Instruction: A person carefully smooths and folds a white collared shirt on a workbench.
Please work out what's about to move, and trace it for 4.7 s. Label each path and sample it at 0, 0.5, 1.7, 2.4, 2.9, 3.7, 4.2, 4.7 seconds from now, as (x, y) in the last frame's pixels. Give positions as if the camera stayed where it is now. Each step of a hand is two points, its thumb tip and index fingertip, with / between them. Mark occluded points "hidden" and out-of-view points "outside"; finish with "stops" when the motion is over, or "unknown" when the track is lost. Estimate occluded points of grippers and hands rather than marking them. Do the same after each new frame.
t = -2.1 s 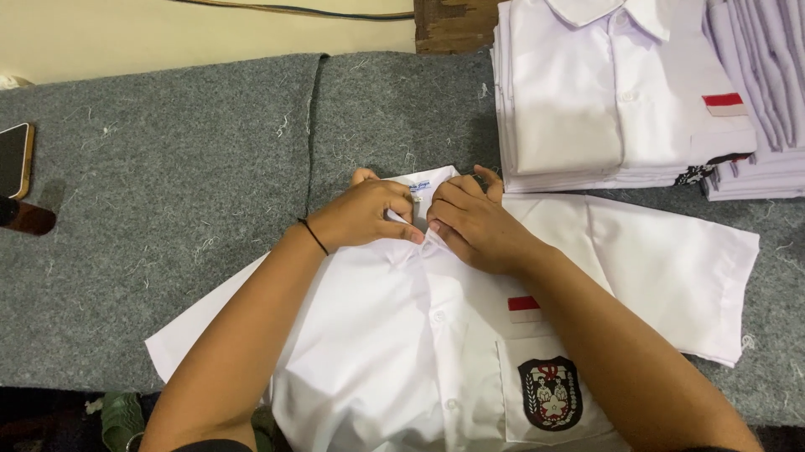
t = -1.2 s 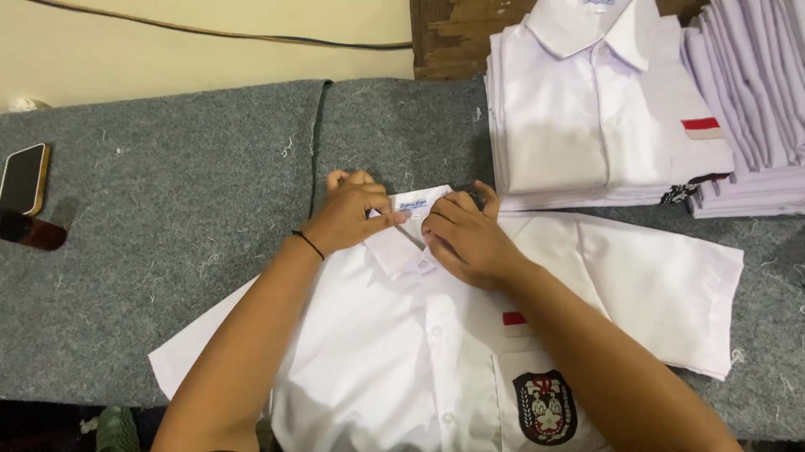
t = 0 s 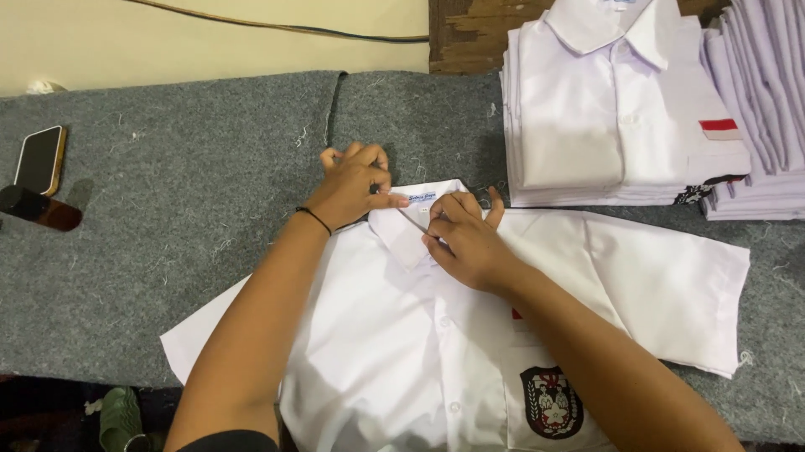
white collared short-sleeve shirt: (450, 358) (450, 357) (449, 370) (448, 373) (449, 380) (453, 402) (459, 397) (493, 446)
left hand: (408, 204)/(380, 199) (408, 197)/(395, 185) (422, 244)/(395, 209) (426, 247)/(385, 204) (422, 255)/(377, 201) (338, 304)/(318, 265) (502, 252)/(502, 213) (501, 217)/(465, 228)
right hand: (430, 244)/(433, 248) (432, 242)/(437, 246) (431, 248)/(451, 196) (427, 237)/(454, 191) (433, 254)/(485, 188) (632, 373)/(644, 374) (638, 420)/(657, 422) (692, 446)/(706, 436)

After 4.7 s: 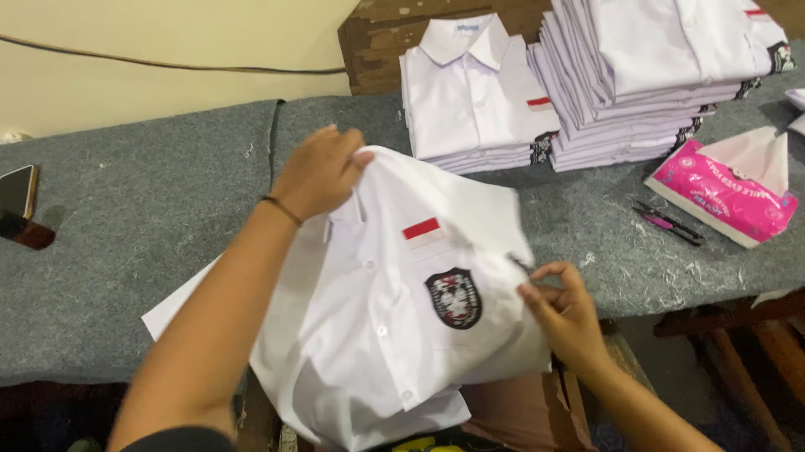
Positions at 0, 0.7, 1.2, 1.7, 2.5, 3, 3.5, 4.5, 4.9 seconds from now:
white collared short-sleeve shirt: (390, 314) (359, 318) (342, 322) (414, 342) (420, 304) (422, 303) (415, 308) (424, 314) (425, 314)
left hand: (370, 153)/(352, 167) (99, 141)/(84, 163) (23, 197)/(26, 220) (81, 289)/(78, 261) (251, 204)/(243, 212) (241, 187)/(240, 187) (354, 211)/(346, 186) (412, 196)/(411, 185) (413, 195)/(412, 185)
right hand: (522, 292)/(531, 285) (556, 281)/(548, 278) (621, 312)/(600, 308) (677, 145)/(691, 132) (566, 198)/(578, 203) (574, 189)/(575, 182) (445, 206)/(440, 188) (431, 189)/(431, 188) (430, 183)/(431, 182)

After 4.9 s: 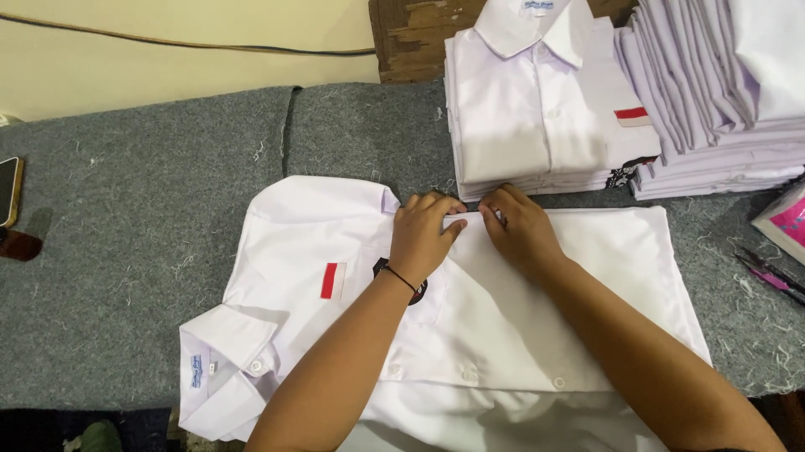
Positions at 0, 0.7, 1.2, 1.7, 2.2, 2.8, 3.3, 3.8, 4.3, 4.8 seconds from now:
white collared short-sleeve shirt: (463, 354) (463, 355) (463, 350) (466, 352) (459, 354) (459, 345) (460, 348) (463, 350) (476, 362) outside
left hand: (463, 225)/(461, 212) (454, 221)/(464, 211) (370, 280)/(350, 238) (413, 349)/(399, 299) (235, 408)/(249, 362) (273, 398)/(275, 358) (179, 413)/(148, 392) (207, 433)/(202, 438) outside/(161, 410) (135, 404)/(170, 344)
right hand: (484, 209)/(485, 208) (490, 228)/(489, 215) (632, 272)/(642, 228) (545, 355)/(553, 298) (657, 373)/(665, 317) (668, 380)/(673, 328) (733, 414)/(742, 419) outside/(666, 442) outside/(773, 385) unknown

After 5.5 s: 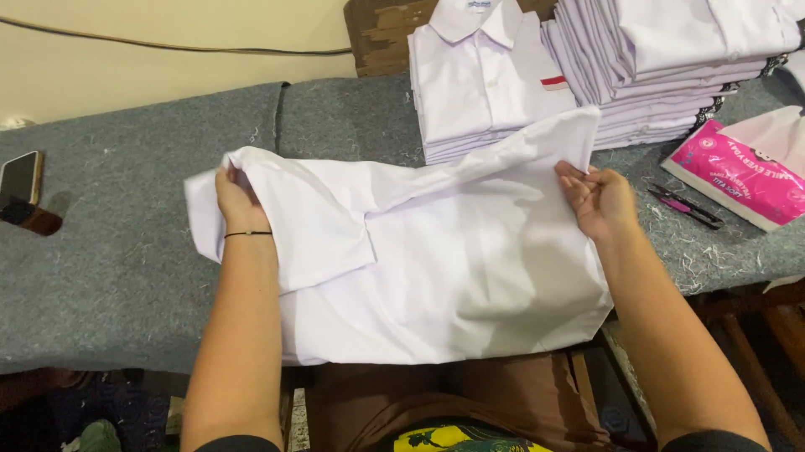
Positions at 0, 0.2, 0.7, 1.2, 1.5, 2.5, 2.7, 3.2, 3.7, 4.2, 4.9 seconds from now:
white collared short-sleeve shirt: (428, 257) (427, 263) (426, 241) (415, 245) (414, 244) (424, 290) (424, 290) (430, 285) stops
left hand: (255, 185)/(255, 190) (275, 181)/(269, 190) (238, 122)/(268, 106) (229, 264)/(198, 241) (228, 304)/(212, 295) (209, 339)/(200, 350) (232, 233)/(215, 227) (237, 201)/(234, 207) (240, 207)/(236, 218) (346, 219)/(334, 187) (354, 229)/(329, 179)
right hand: (587, 174)/(579, 168) (580, 180)/(569, 172) (573, 186)/(574, 181) (602, 258)/(621, 266) (599, 300)/(621, 313) (658, 287)/(660, 308) (610, 190)/(620, 204) (581, 147)/(584, 153) (584, 157)/(583, 157) (499, 194)/(500, 166) (357, 213)/(355, 200)

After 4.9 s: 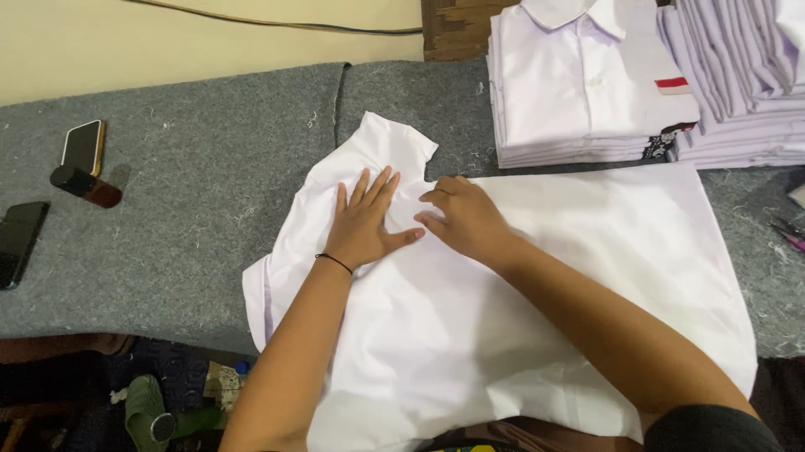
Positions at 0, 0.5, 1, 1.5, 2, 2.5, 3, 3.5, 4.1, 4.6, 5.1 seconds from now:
white collared short-sleeve shirt: (497, 304) (497, 303) (497, 302) (499, 299) (495, 298) (495, 298) (498, 300) (499, 298) (489, 289) (485, 292) (480, 295)
left hand: (424, 235)/(398, 176) (423, 236)/(394, 174) (415, 214)/(395, 178) (415, 215)/(400, 177) (420, 216)/(401, 180) (417, 215)/(404, 179) (393, 196)/(378, 169) (309, 164)/(298, 167) (300, 165)/(286, 136) (418, 265)/(407, 234) (418, 267)/(407, 234)
right hand: (425, 216)/(424, 201) (455, 170)/(457, 170) (480, 210)/(475, 187) (685, 218)/(709, 186) (630, 208)/(644, 176) (628, 228)/(635, 188) (700, 211)/(725, 209) (718, 186)/(730, 191) (701, 180)/(712, 172) (459, 288)/(460, 249) (651, 262)/(652, 236)

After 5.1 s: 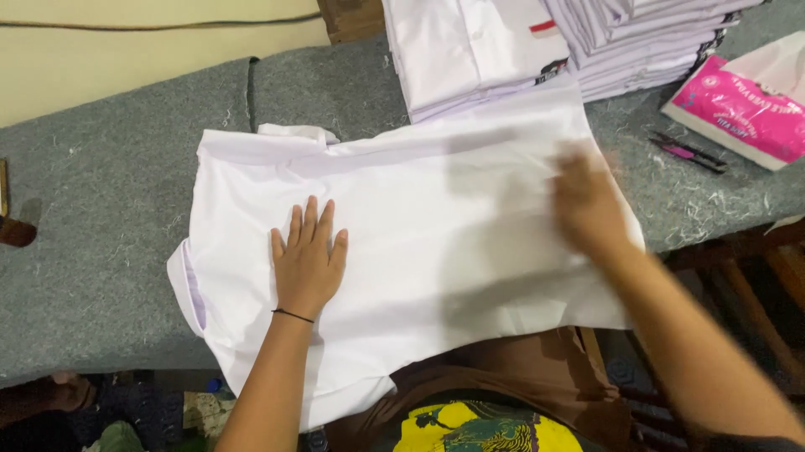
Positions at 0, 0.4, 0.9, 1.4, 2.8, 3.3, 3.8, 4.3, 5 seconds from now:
left hand: (343, 229)/(330, 203) (345, 232)/(332, 206) (401, 194)/(377, 167) (531, 222)/(545, 189) (407, 228)/(389, 200) (401, 228)/(386, 197) (401, 229)/(388, 197) (383, 244)/(362, 209) (196, 171)/(181, 161)
right hand: (553, 186)/(550, 164) (449, 228)/(439, 196) (600, 195)/(611, 161) (596, 191)/(608, 162) (463, 208)/(457, 178) (610, 128)/(616, 104) (643, 142)/(649, 110) (626, 178)/(622, 137) (605, 91)/(620, 106)

